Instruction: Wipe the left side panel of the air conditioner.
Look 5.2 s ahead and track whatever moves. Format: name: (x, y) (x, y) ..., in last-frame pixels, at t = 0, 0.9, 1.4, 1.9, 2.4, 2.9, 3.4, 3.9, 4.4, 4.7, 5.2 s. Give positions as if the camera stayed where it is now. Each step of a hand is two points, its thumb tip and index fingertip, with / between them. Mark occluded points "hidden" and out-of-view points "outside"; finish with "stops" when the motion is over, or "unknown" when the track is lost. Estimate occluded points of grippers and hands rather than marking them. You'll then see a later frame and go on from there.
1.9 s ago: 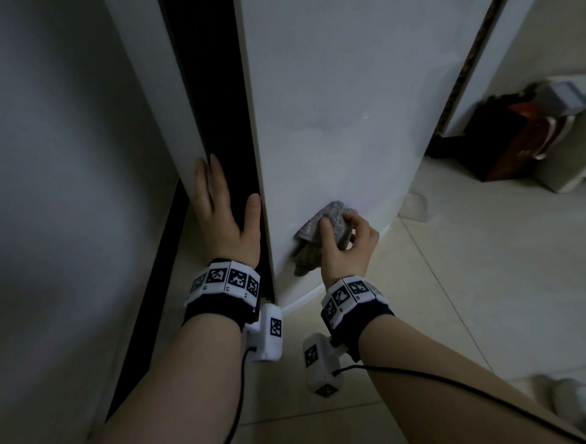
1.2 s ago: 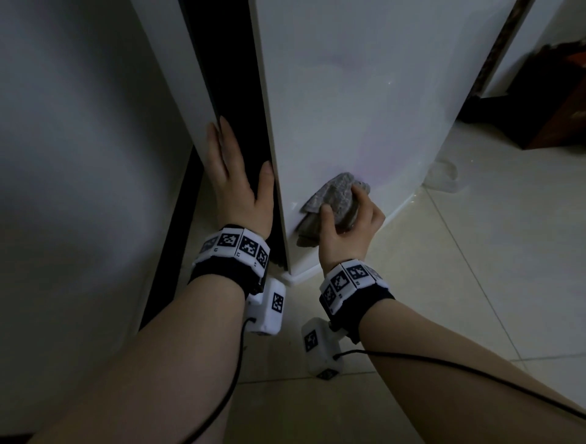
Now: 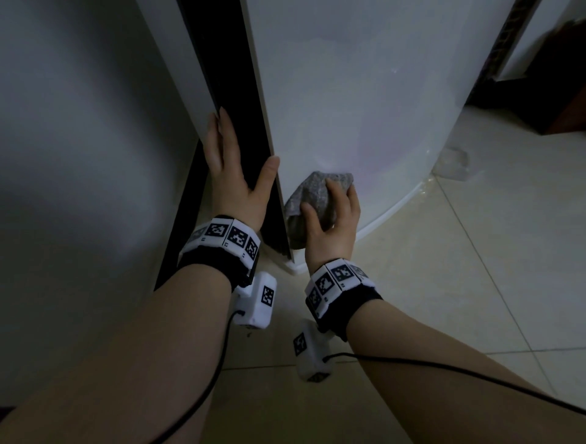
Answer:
grey cleaning cloth: (317, 202) (321, 197) (316, 196) (348, 187) (361, 182) (365, 178) (384, 170) (382, 172) (391, 167) stops
left hand: (270, 155)/(222, 112) (270, 153)/(221, 112) (278, 150)/(222, 110) (282, 137)/(225, 110) (288, 133)/(224, 112) (286, 122)/(227, 101) (288, 120)/(231, 100) (299, 122)/(236, 99) (312, 114)/(243, 103) (317, 110)/(244, 104) (319, 112)/(248, 104)
right hand: (301, 207)/(318, 183) (305, 206)/(320, 175) (307, 203)/(322, 171) (335, 190)/(357, 161) (358, 181)/(382, 156) (359, 177)/(382, 152) (381, 166)/(403, 147) (380, 169)/(400, 152) (392, 164)/(411, 148) stops

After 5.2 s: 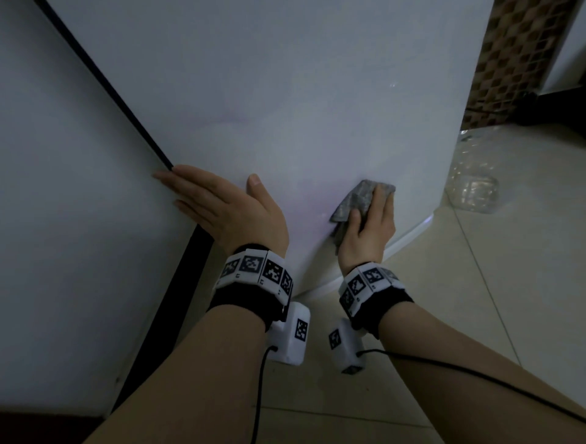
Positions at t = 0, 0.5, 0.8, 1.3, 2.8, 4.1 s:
grey cleaning cloth: (361, 208) (370, 202) (376, 199) (399, 185) (413, 182) (433, 182)
left hand: (250, 173)/(177, 175) (282, 172)/(222, 146) (310, 171)/(253, 143) (326, 166)/(273, 136) (351, 158)/(306, 124) (357, 154)/(305, 125)
right hand: (357, 209)/(381, 186) (374, 201)/(395, 175) (374, 201)/(394, 174) (397, 187)/(417, 161) (412, 184)/(431, 161) (439, 176)/(457, 164)

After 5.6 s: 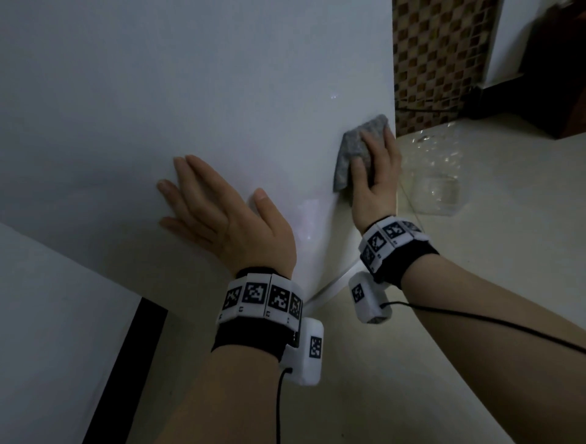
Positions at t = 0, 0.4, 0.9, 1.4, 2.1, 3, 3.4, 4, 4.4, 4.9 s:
grey cleaning cloth: (360, 152) (351, 159) (338, 166) (314, 183) (292, 203) (274, 217) (259, 244) (247, 254) (228, 269) (213, 282)
left hand: (260, 190)/(192, 165) (238, 191)/(163, 170) (215, 208)/(143, 184) (188, 218)/(108, 207) (165, 230)/(74, 235) (138, 248)/(50, 245) (128, 260)/(55, 245) (108, 270)/(61, 242) (97, 279)/(53, 248) (102, 286)/(76, 256)
right hand: (356, 157)/(363, 130) (345, 165)/(355, 138) (323, 181)/(335, 150) (306, 193)/(318, 162) (290, 211)/(300, 180) (264, 227)/(274, 197) (250, 256)/(259, 229) (239, 265)/(246, 240) (219, 279)/(226, 255) (197, 297)/(200, 273)

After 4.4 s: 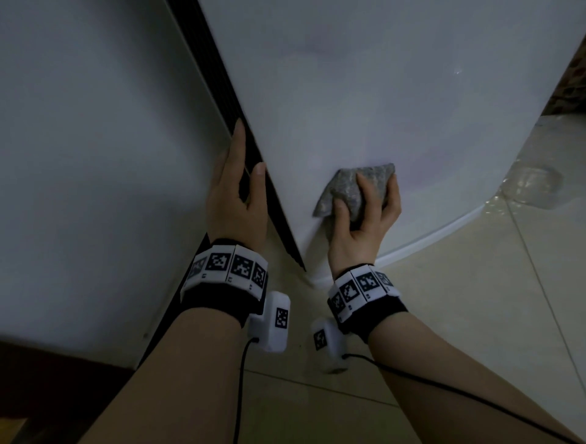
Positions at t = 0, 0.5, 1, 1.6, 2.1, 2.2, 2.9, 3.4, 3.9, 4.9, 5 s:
grey cleaning cloth: (353, 192) (336, 200) (323, 207) (314, 168) (336, 143) (309, 152) (367, 128) (425, 114) (442, 108) (495, 94) (494, 91)
left hand: (255, 162)/(230, 120) (251, 173)/(239, 137) (253, 175)/(251, 146) (246, 157)/(236, 125) (245, 148)/(234, 116) (247, 146)/(234, 113) (281, 126)/(219, 87) (312, 117)/(239, 73) (351, 115)/(286, 57) (391, 104)/(322, 55) (395, 103)/(327, 53)
right hand: (338, 200)/(358, 177) (313, 212)/(328, 189) (310, 216)/(322, 192) (299, 188)/(303, 162) (310, 165)/(317, 133) (296, 172)/(298, 141) (364, 143)/(380, 108) (409, 126)/(432, 93) (436, 118)/(458, 81) (485, 97)/(509, 64) (484, 99)/(510, 62)

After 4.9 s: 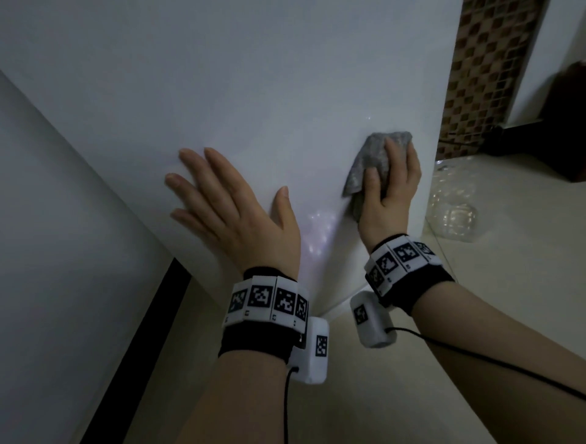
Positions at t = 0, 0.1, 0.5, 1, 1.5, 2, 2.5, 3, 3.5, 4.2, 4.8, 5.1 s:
grey cleaning cloth: (376, 167) (374, 165) (376, 164) (407, 151) (407, 146) (431, 133) (420, 99) (426, 86) (391, 103) (372, 117) (333, 136) (317, 150)
left hand: (284, 187)/(206, 157) (287, 186)/(211, 155) (306, 180)/(234, 148) (316, 179)/(252, 140) (326, 173)/(266, 132) (332, 163)/(270, 125) (329, 150)/(274, 107) (314, 141)/(256, 99) (299, 140)/(239, 99) (250, 156)/(187, 121) (204, 170)/(125, 141) (176, 178)/(97, 162)
right hand: (369, 171)/(382, 143) (368, 172)/(382, 142) (367, 175)/(378, 144) (405, 146)/(418, 122) (399, 151)/(413, 122) (434, 122)/(445, 106) (414, 105)/(427, 75) (415, 92)/(427, 67) (384, 110)/(395, 80) (368, 121)/(381, 87) (333, 144)/(341, 109) (309, 164)/(316, 129)

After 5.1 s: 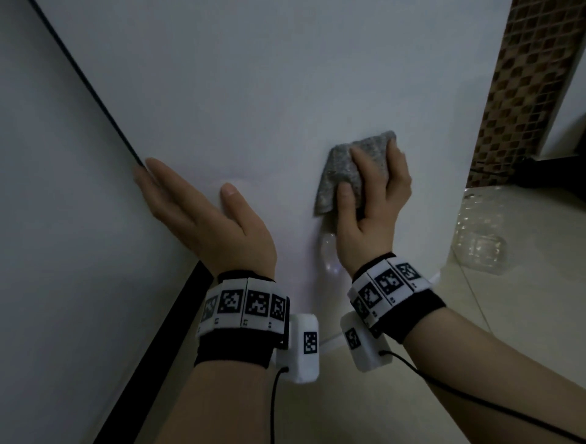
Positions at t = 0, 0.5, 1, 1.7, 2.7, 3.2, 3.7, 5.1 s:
grey cleaning cloth: (353, 172) (357, 165) (297, 188) (273, 200) (245, 202) (214, 174) (250, 142) (301, 104)
left hand: (222, 191)/(157, 172) (194, 194)/(134, 173) (172, 201)/(133, 168) (167, 206)/(143, 170) (160, 218)/(146, 176) (156, 218)/(148, 169) (162, 192)/(140, 154) (198, 140)/(126, 91)
right hand: (344, 185)/(354, 153) (346, 175)/(356, 144) (287, 201)/(291, 169) (262, 212)/(265, 182) (232, 217)/(221, 193) (206, 195)/(187, 172) (227, 162)/(218, 131) (298, 119)/(299, 78)

